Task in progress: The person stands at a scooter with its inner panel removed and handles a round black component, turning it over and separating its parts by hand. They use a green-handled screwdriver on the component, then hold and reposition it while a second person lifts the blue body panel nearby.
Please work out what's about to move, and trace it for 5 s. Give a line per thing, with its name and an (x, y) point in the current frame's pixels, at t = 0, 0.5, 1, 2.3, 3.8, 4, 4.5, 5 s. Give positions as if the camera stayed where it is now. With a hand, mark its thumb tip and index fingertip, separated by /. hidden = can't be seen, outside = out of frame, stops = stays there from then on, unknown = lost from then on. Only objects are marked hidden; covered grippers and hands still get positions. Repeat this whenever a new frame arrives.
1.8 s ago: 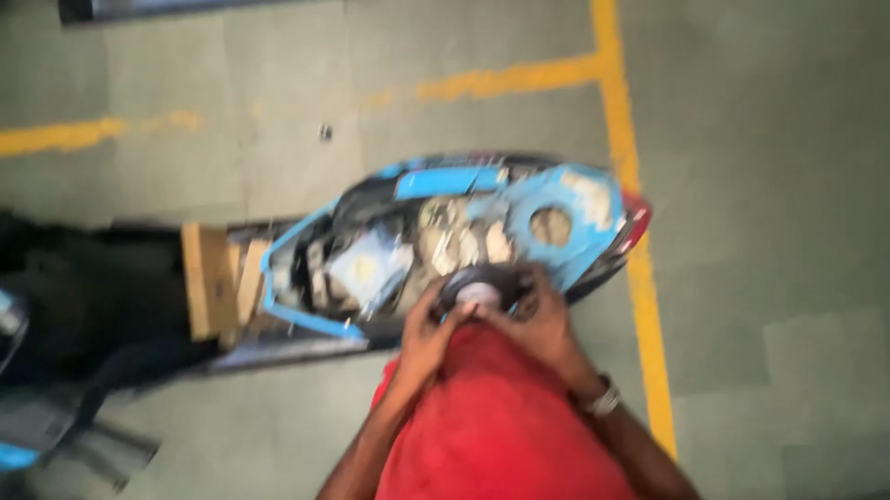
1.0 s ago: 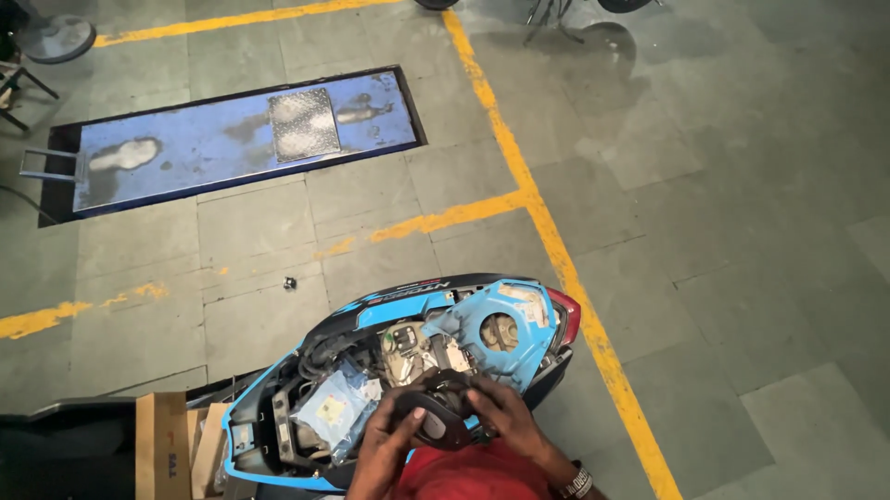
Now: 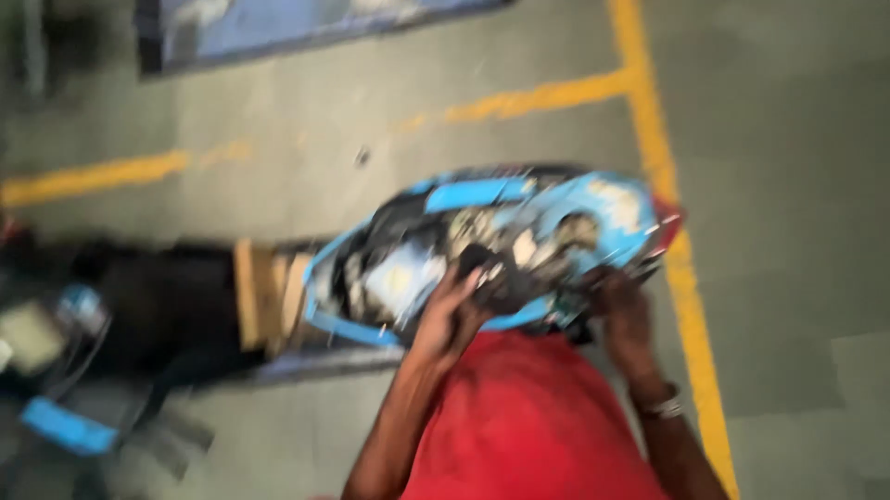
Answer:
black fuel filler housing with hinged silver cap: (498, 282) (528, 269) (533, 276) (533, 284) (529, 285) (520, 283) (520, 292) (518, 293)
black plastic trim ring: (495, 279) (527, 266) (529, 275) (529, 282) (508, 271) (526, 278) (526, 286) (526, 287)
green-handled screwdriver: (573, 301) (567, 307) hidden hidden hidden (552, 323) hidden hidden
left hand: (472, 276)/(484, 253) (489, 258)/(502, 234) (489, 254)/(513, 238) (497, 264)/(510, 251) (475, 254)/(487, 248) (486, 262)/(497, 257) (491, 262)/(510, 255) (489, 265)/(508, 259)
right hand: (613, 279)/(589, 283) (611, 276)/(597, 283) (608, 286)/(588, 288) (609, 281)/(579, 291) (595, 281)/(568, 281) (565, 280)/(562, 285) (558, 282)/(560, 288) (553, 295)/(553, 291)

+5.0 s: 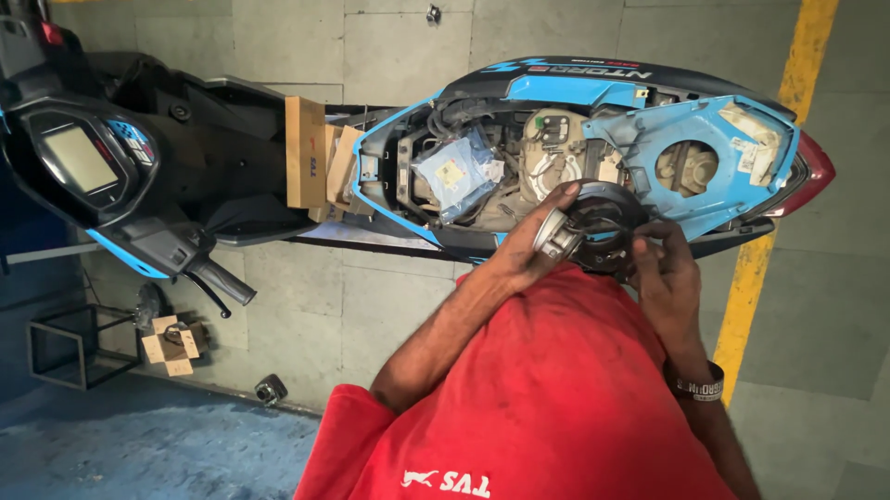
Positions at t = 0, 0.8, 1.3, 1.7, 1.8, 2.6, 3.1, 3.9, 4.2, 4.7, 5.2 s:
black fuel filler housing with hinged silver cap: (595, 229) (604, 228) (619, 224) (608, 229) (601, 233) (589, 255) (578, 250) (438, 225) (424, 234) (394, 262) (384, 271)
black plastic trim ring: (606, 225) (614, 222) (639, 223) (632, 217) (634, 216) (640, 228) (618, 234) hidden hidden hidden hidden
green-handled screwdriver: hidden hidden hidden hidden hidden hidden hidden (603, 224) (542, 187) (485, 159) (474, 143)
left hand: (569, 191)/(592, 187) (571, 189)/(600, 201) (605, 245)/(607, 186) (616, 260)/(627, 194) (613, 257)/(623, 198) (605, 262)/(616, 177) (567, 245)/(609, 171) (405, 217)/(431, 166) (392, 236)/(412, 185) (362, 262)/(382, 226) (354, 272)/(370, 249)
right hand: (638, 241)/(638, 235) (635, 243)/(656, 234) (653, 237)/(666, 229) (638, 242)/(657, 231) (631, 245)/(655, 230) (660, 251)/(688, 233) (629, 275)/(644, 271) (668, 186)/(638, 207) (607, 127)/(590, 144) (490, 113)/(489, 122) (472, 212)/(471, 207)

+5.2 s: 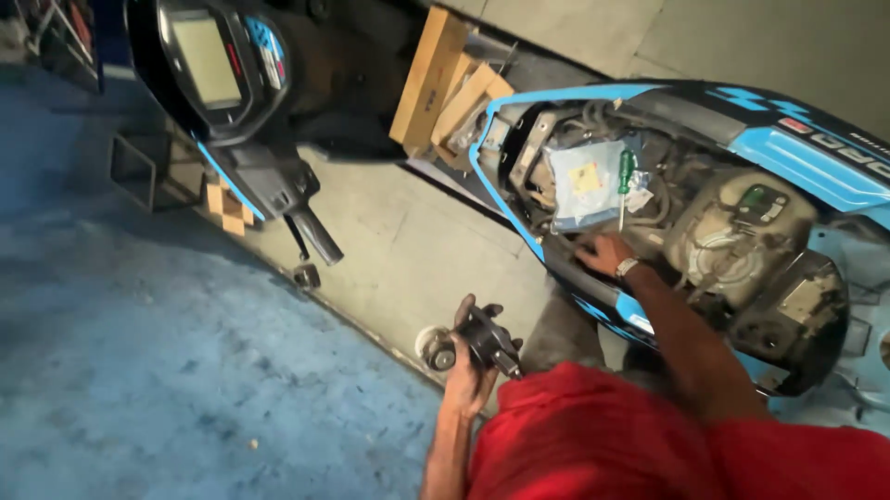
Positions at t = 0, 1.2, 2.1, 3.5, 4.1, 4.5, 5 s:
black fuel filler housing with hinged silver cap: (477, 340) (631, 442) (760, 498) outside outside outside outside
left hand: (448, 336)/(467, 296) (632, 413)/(729, 411) (803, 474)/(847, 480) outside outside outside outside
right hand: (573, 252)/(573, 243) outside outside outside outside outside outside

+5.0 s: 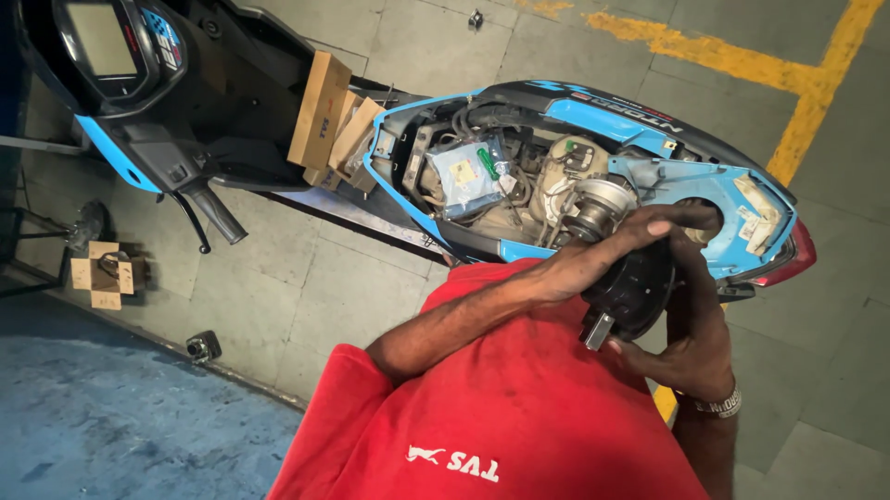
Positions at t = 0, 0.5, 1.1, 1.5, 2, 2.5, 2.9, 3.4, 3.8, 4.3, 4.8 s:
black fuel filler housing with hinged silver cap: (626, 275) (666, 268) (663, 267) (645, 263) (642, 262) (634, 253) (624, 251) (623, 251) (616, 260) (604, 237) (606, 243)
black plastic trim ring: (648, 289) (696, 276) (687, 280) (676, 268) (672, 268) (663, 256) (652, 253) (651, 252) (681, 259) (624, 257) (603, 250)
left hand: (654, 223)/(692, 214) (663, 264)/(667, 192) (619, 301)/(654, 216) (623, 303)/(655, 216) (613, 298)/(636, 221) (619, 288)/(621, 223) (618, 264)/(606, 231) (620, 263)/(605, 237) (615, 269)/(611, 236) (591, 187)/(619, 194) (589, 191)/(625, 217)
right hand: (610, 347)/(670, 234) (734, 312)/(689, 224) (758, 258)/(662, 229) (710, 261)/(639, 247) (633, 314)/(693, 217) (645, 285)/(673, 216) (639, 279)/(661, 217) (632, 278)/(656, 217) (709, 279)/(676, 217) (586, 298)/(666, 214) (566, 283)/(649, 207)

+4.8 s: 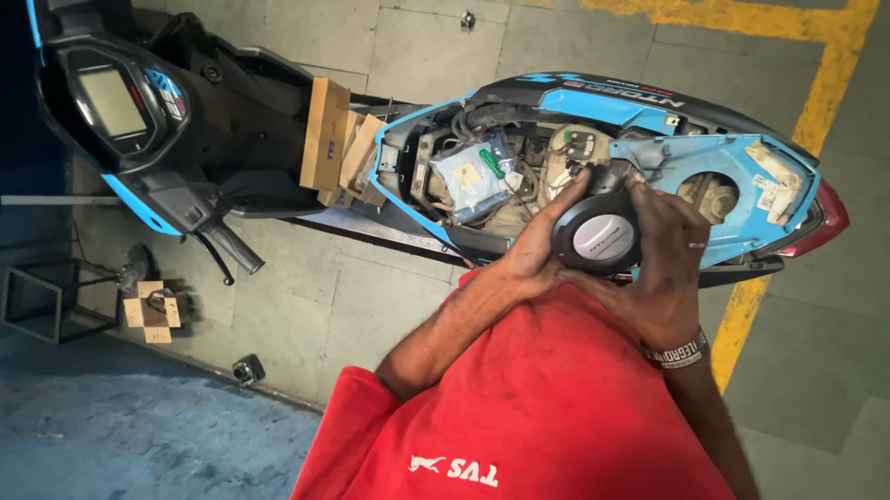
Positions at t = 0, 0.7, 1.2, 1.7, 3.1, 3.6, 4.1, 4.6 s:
black fuel filler housing with hinged silver cap: (602, 231) (609, 230) (611, 234) (618, 247) (618, 235) (616, 233) (618, 238) (614, 240)
black plastic trim ring: (601, 237) (608, 234) (619, 256) (619, 281) (625, 237) (622, 233) (624, 240) (632, 260)
left hand: (580, 178)/(624, 200) (577, 184)/(617, 189) (588, 208)/(619, 218) (598, 243)/(597, 188) (584, 229)/(599, 215) (576, 219)/(584, 230) (588, 229)/(587, 225) (593, 287)/(610, 237)
right hand: (567, 276)/(635, 190) (586, 266)/(653, 197) (638, 260)/(659, 233) (655, 281)/(666, 263) (653, 243)/(665, 221) (653, 240)/(658, 214) (659, 243)/(657, 218) (669, 257)/(672, 220)

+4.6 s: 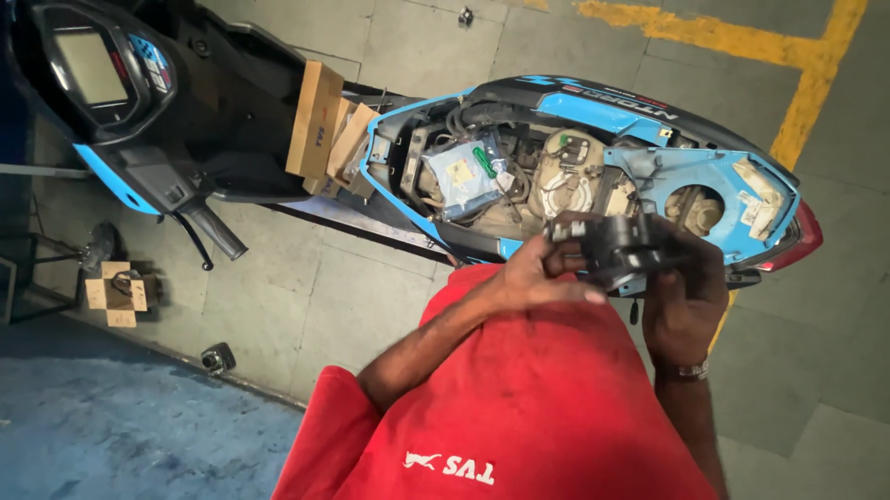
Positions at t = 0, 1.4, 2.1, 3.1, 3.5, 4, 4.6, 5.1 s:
black fuel filler housing with hinged silver cap: (616, 249) (654, 264) (636, 257) (633, 255) (631, 259) (629, 257) (623, 255) (633, 264)
black plastic trim ring: (633, 269) (685, 277) (659, 275) (655, 256) (667, 263) (657, 272) (644, 270) (685, 275)
left hand: (593, 293)/(611, 245) (613, 294)/(634, 234) (609, 285)/(632, 212) (585, 222)/(625, 225) (586, 230)/(625, 238) (595, 236)/(629, 216) (601, 248)/(622, 211) (602, 263)/(625, 218)
right hand: (670, 269)/(674, 233) (619, 311)/(750, 225) (597, 315)/(717, 212) (590, 301)/(702, 214) (608, 317)/(709, 214) (613, 326)/(695, 219) (598, 323)/(681, 215) (638, 336)/(717, 221)

